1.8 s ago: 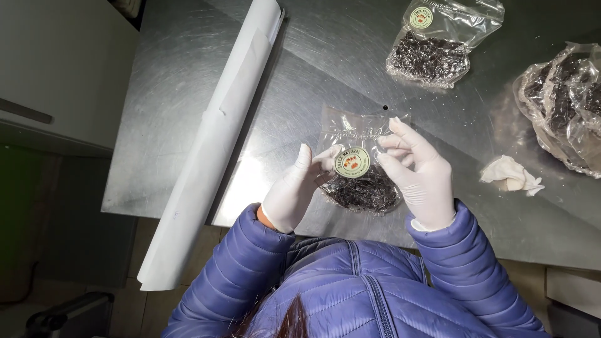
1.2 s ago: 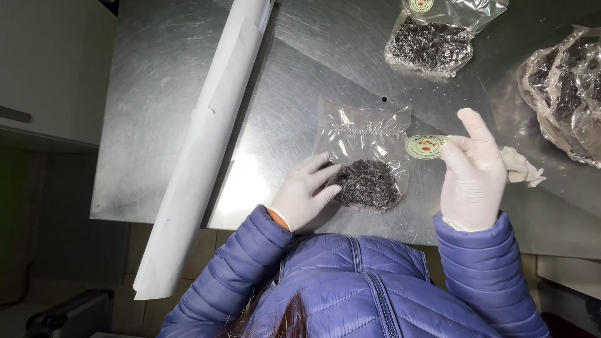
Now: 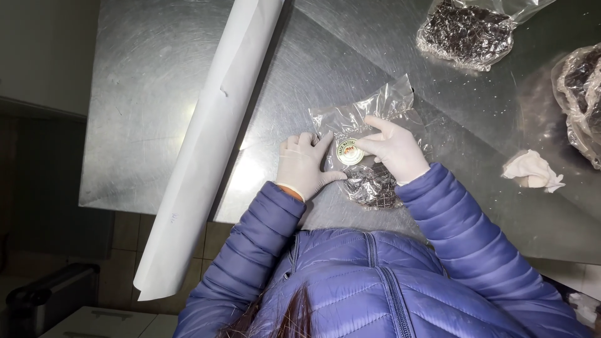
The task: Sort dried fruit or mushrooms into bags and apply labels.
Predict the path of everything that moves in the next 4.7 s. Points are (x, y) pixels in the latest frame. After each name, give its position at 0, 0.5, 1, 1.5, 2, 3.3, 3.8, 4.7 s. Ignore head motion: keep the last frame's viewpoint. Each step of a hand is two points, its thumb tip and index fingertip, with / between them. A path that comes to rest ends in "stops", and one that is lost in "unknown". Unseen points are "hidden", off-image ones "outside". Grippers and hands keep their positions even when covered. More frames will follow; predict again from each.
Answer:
clear plastic bag of dark dried food: (369, 146) (368, 147) (369, 146) (369, 145) (375, 147) (352, 133) (365, 139) (367, 140)
round green label sticker: (350, 151) (347, 151) (349, 150) (349, 149) (345, 150) hidden hidden (339, 143)
left hand: (346, 181)/(328, 132) (346, 182)/(328, 131) (356, 185)/(335, 133) (354, 201)/(346, 147) (363, 203)/(347, 144) (342, 195)/(354, 145) (350, 194)/(353, 139) (355, 199)/(353, 147)
right hand: (360, 142)/(366, 119) (354, 142)/(366, 139) (355, 142)/(369, 139) (377, 126)/(386, 126) (454, 141)/(465, 142) (365, 205)/(364, 178) (375, 202)/(374, 178) (375, 202)/(373, 178)

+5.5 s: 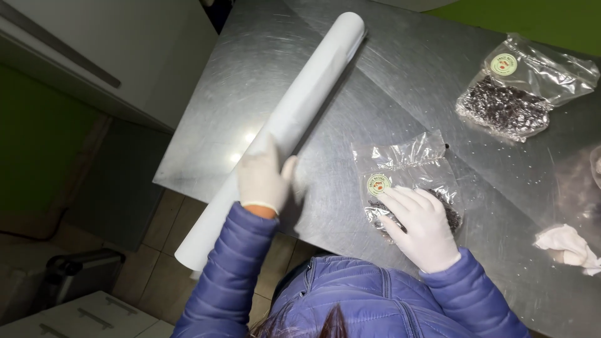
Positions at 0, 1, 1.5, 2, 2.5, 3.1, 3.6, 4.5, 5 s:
clear plastic bag of dark dried food: (408, 184) (387, 176) stops
white roll of label paper: (277, 136) (244, 150) (258, 167) (226, 232) (228, 244) (230, 244) (235, 243) (240, 238) (239, 238)
left hand: (294, 158)/(268, 136) (217, 158)/(234, 137) (239, 131)/(260, 103) (237, 197)/(244, 193) (223, 217)/(229, 190) (232, 216)/(236, 192) (236, 214)/(240, 192) (239, 209)/(241, 188) (239, 202)/(243, 186)
right hand: (380, 218)/(380, 194) (276, 200)/(285, 187) (276, 244)/(264, 224) (268, 208)/(265, 198) (255, 234)/(246, 200) (245, 218)/(246, 196) (237, 210)/(242, 208) (246, 206)/(245, 202) (237, 205)/(246, 206)

